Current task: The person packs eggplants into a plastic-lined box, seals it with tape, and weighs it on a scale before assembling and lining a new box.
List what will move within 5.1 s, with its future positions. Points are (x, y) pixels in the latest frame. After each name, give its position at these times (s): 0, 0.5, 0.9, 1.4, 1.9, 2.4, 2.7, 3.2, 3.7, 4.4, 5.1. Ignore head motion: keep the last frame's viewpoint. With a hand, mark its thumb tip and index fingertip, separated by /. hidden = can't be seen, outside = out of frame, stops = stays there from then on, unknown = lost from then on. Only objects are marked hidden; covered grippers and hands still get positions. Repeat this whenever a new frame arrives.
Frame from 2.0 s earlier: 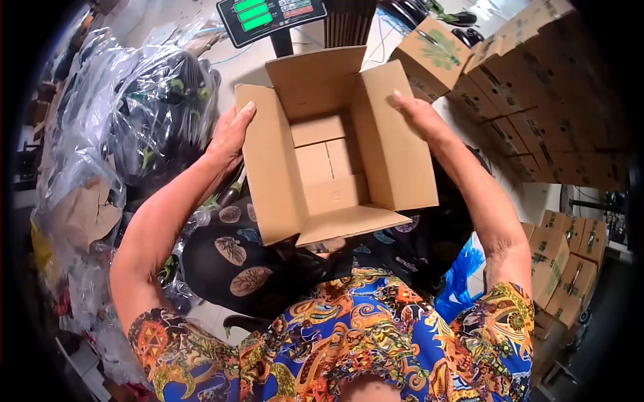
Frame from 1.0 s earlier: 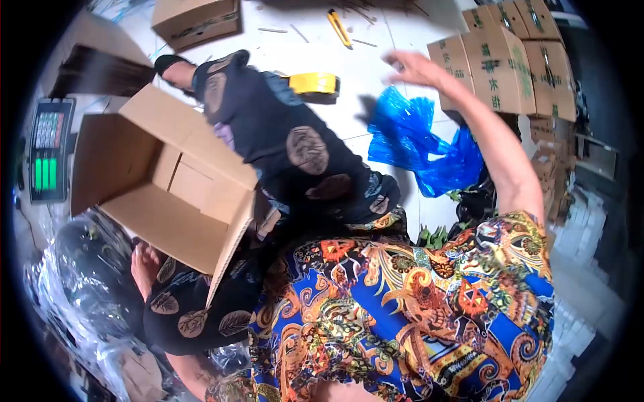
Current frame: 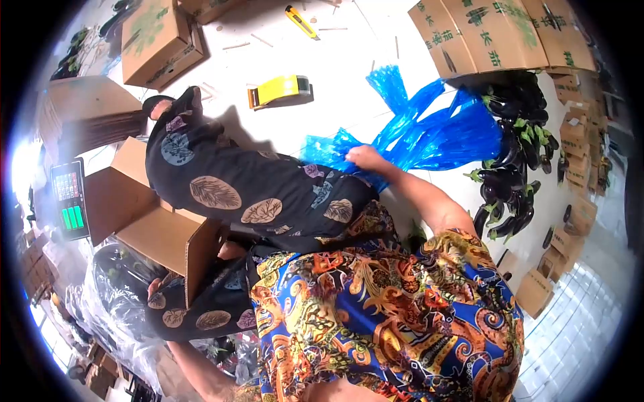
blue plastic liner bag: (347, 154) (330, 133) (304, 177) (286, 202) (184, 226) (120, 315) (116, 303) (116, 249) (125, 226) (105, 220) (128, 221)
bundle of blue plastic bags: (428, 133) (459, 148) (432, 145) (416, 147) (371, 166) (283, 234) stops
left hand: (158, 294)/(157, 284) (154, 287)/(83, 245) (291, 218)/(295, 196) (270, 240)/(264, 222) (146, 236)/(144, 208) (92, 362)/(85, 329) (97, 346)/(93, 320) (82, 270)/(91, 237) (131, 258)/(123, 245) (97, 229)/(92, 221) (107, 294)/(112, 290)
right hand: (344, 158)/(348, 159) (319, 143)/(314, 140) (399, 155)/(396, 106) (413, 161)/(414, 157) (355, 149)/(355, 128) (150, 181)/(136, 185) (126, 219)/(117, 227) (118, 229)/(118, 211) (62, 180)/(70, 178) (59, 205)/(70, 198) (151, 77)/(149, 77)

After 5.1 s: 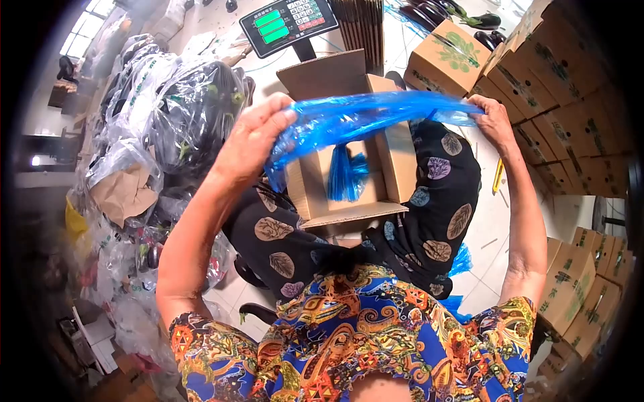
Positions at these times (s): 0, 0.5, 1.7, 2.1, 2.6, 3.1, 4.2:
blue plastic liner bag: (357, 121) (348, 119) (324, 110) (320, 110) (312, 116) (323, 152) (310, 150)
left hand: (292, 111)/(296, 117) (263, 111)/(272, 113) (226, 142)/(227, 133) (228, 137)/(232, 134) (322, 155)/(322, 127) (334, 261)/(340, 253) (342, 285)/(347, 270)
right hand: (470, 111)/(466, 106) (463, 90)/(456, 81) (426, 90)/(434, 90) (362, 120)/(358, 117) (387, 131)/(396, 130) (435, 230)/(427, 223) (385, 218)/(380, 205)

